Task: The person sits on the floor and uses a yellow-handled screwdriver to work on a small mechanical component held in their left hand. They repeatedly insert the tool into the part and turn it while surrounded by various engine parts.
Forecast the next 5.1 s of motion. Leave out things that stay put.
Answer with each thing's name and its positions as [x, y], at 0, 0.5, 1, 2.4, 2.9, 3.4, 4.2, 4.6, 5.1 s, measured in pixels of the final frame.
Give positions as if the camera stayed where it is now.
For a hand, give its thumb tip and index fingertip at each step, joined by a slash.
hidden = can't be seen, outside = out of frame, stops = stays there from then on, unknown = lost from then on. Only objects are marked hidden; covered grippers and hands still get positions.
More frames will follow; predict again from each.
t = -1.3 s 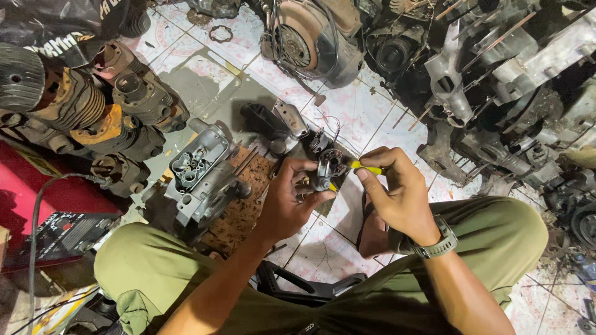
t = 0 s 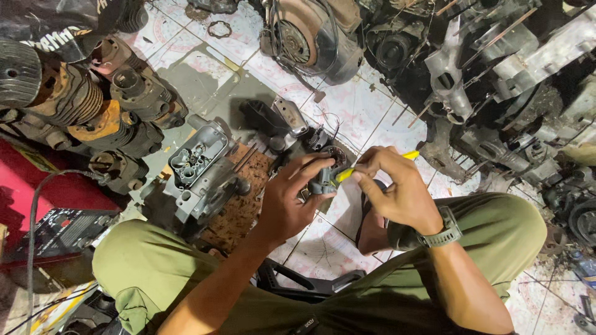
right hand: [356, 176]/[369, 177] [349, 184]/[360, 187] [358, 175]/[370, 179] [351, 183]/[366, 187] [356, 175]/[370, 178] [349, 180]/[363, 184] [355, 175]/[366, 176] stops

